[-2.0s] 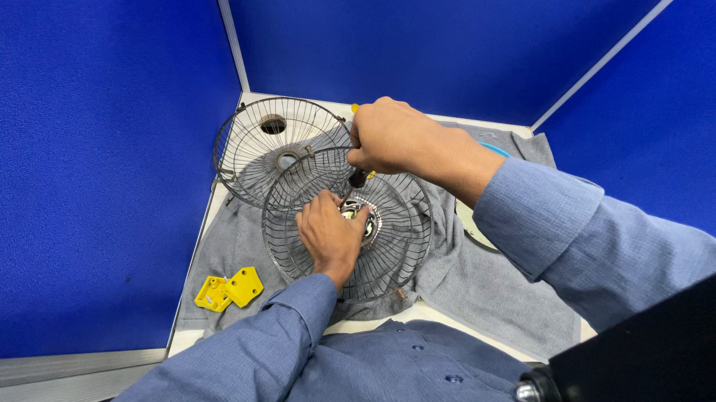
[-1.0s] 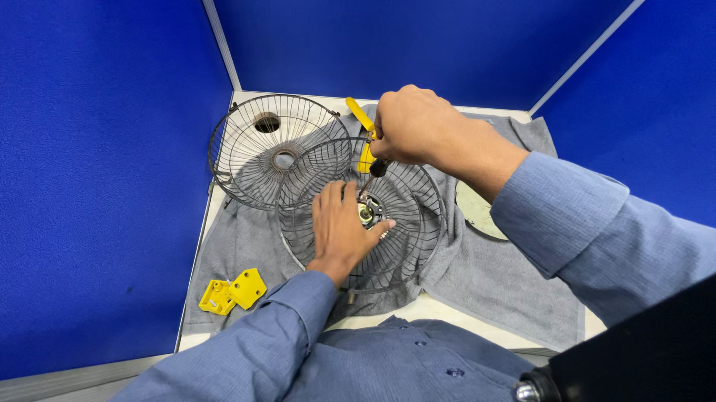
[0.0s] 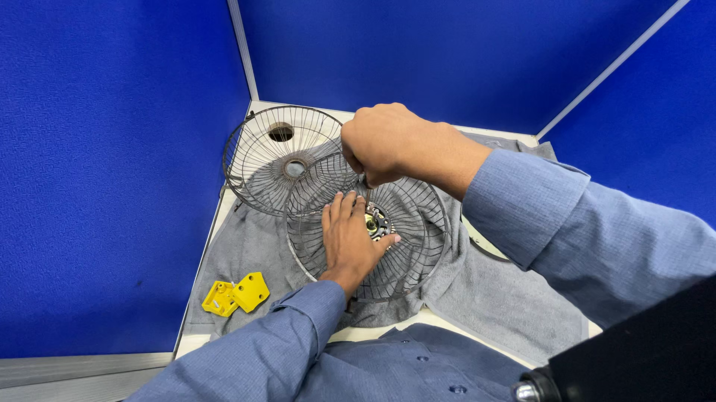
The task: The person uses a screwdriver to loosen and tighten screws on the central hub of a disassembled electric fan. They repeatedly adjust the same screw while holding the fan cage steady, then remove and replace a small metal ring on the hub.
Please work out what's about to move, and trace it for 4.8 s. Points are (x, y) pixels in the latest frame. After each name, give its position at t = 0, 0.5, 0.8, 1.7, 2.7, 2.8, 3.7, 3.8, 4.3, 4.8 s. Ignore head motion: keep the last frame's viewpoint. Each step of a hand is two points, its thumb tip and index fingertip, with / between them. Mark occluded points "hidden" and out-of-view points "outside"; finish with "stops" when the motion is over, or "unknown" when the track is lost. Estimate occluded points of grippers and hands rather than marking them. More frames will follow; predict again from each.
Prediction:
left hand: (398, 239)/(358, 200) (388, 222)/(368, 207) (385, 220)/(367, 208) (382, 223)/(365, 206) (382, 223)/(363, 205) (382, 221)/(365, 207) (386, 215)/(366, 207) (383, 215)/(367, 207) (372, 211)/(369, 206) (378, 214)/(369, 208)
right hand: (375, 181)/(367, 171) (344, 173)/(384, 170) (354, 166)/(385, 152) (361, 168)/(367, 148) (368, 181)/(352, 170) (342, 185)/(336, 148) (376, 167)/(388, 157) (386, 175)/(381, 153) (361, 148)/(388, 140) (382, 181)/(372, 164)

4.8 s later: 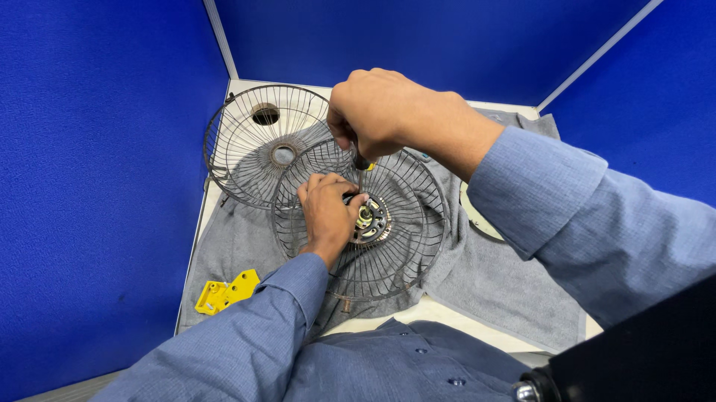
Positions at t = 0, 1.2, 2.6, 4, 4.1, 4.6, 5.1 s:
right hand: (365, 163)/(355, 145) (366, 156)/(347, 140) (351, 127)/(386, 141) (353, 171)/(351, 132) (336, 147)/(363, 113) (378, 158)/(360, 143) (365, 154)/(366, 124)

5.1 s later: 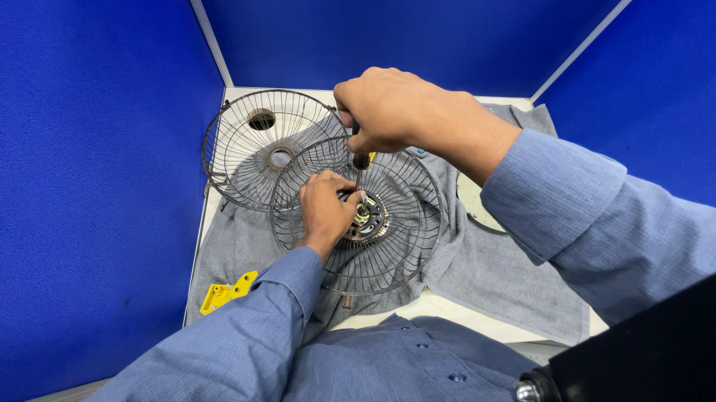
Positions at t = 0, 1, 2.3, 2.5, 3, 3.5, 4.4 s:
left hand: (362, 193)/(354, 188) (360, 183)/(362, 173) (364, 186)/(358, 176) stops
right hand: (358, 152)/(358, 122) (343, 173)/(329, 122) (363, 145)/(350, 139) (355, 152)/(330, 139) (354, 145)/(349, 132) (328, 141)/(367, 119) (361, 146)/(350, 133)

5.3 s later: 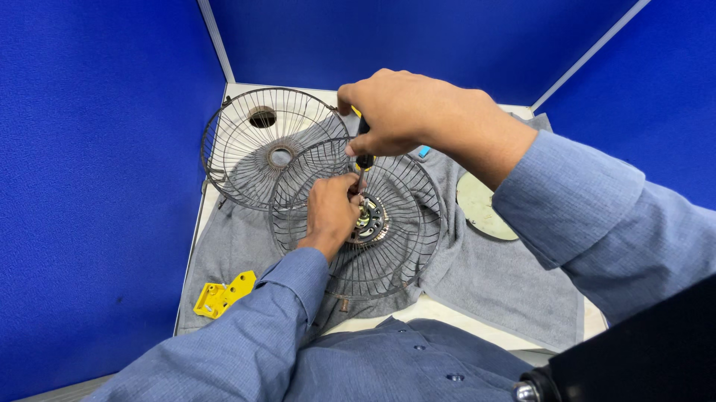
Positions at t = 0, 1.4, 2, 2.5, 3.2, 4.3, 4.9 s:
left hand: (357, 196)/(362, 184) (365, 196)/(357, 183) (361, 189)/(365, 176) (366, 184)/(362, 174) (366, 190)/(355, 181) (354, 198)/(356, 183) (360, 198)/(354, 184)
right hand: (348, 151)/(347, 111) (352, 147)/(349, 107) (334, 140)/(369, 122) (346, 151)/(334, 107) (338, 141)/(359, 124) (358, 148)/(357, 123) (360, 164)/(351, 122)

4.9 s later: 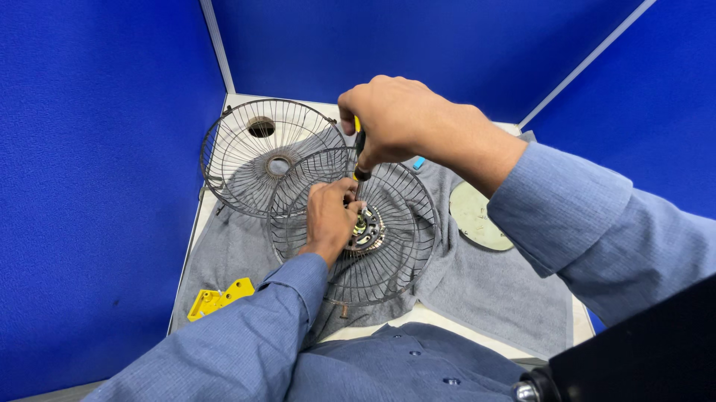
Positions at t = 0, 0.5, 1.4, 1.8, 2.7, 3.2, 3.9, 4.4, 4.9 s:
black-handled screwdriver: (362, 169) (370, 163) (366, 163) (356, 169) (367, 164) (359, 159) (358, 160) (357, 159) (351, 158)
left hand: (361, 206)/(355, 191) (358, 203)/(353, 190) (360, 199)/(353, 188) (362, 197)/(360, 188) (369, 194)/(357, 185) (369, 190)/(356, 184) (362, 198)/(363, 184) stops
right hand: (364, 172)/(357, 131) (381, 156)/(367, 137) (342, 138)/(390, 150) (340, 175)/(325, 128) (357, 150)/(354, 125) (342, 134)/(362, 118) (356, 152)/(357, 132) (346, 142)/(354, 124) (335, 149)/(355, 119)

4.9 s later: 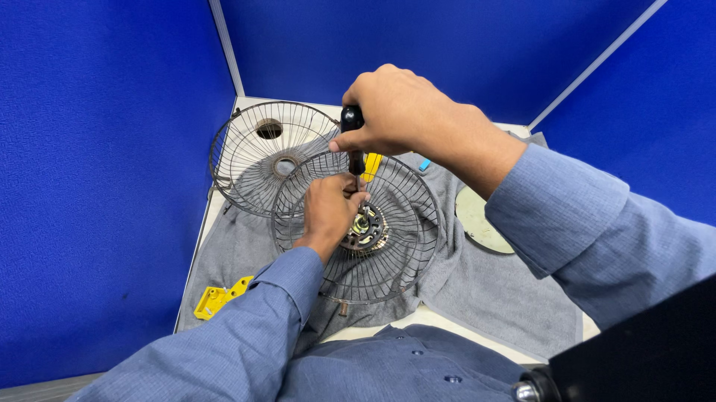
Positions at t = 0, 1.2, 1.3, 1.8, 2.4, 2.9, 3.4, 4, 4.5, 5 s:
black-handled screwdriver: (356, 159) (362, 158) (365, 158) (364, 157) (366, 159) (353, 161) (362, 157) (367, 159) (364, 156) (478, 97)
left hand: (367, 195)/(361, 186) (370, 197)/(360, 187) (370, 198)/(360, 186) (371, 188)/(364, 183) (373, 194)/(359, 187) (368, 195)/(363, 188) (366, 196)/(367, 186) (365, 200)/(363, 189) (364, 197)/(358, 189) (380, 124)/(372, 112)
right hand: (340, 149)/(360, 119) (337, 139)/(380, 123) (351, 137)/(367, 113) (347, 138)/(376, 118) (346, 138)/(377, 125) (347, 162)/(345, 119) (372, 146)/(350, 140) (377, 145)/(358, 137) (362, 139)/(364, 128) (508, 113)/(492, 122)

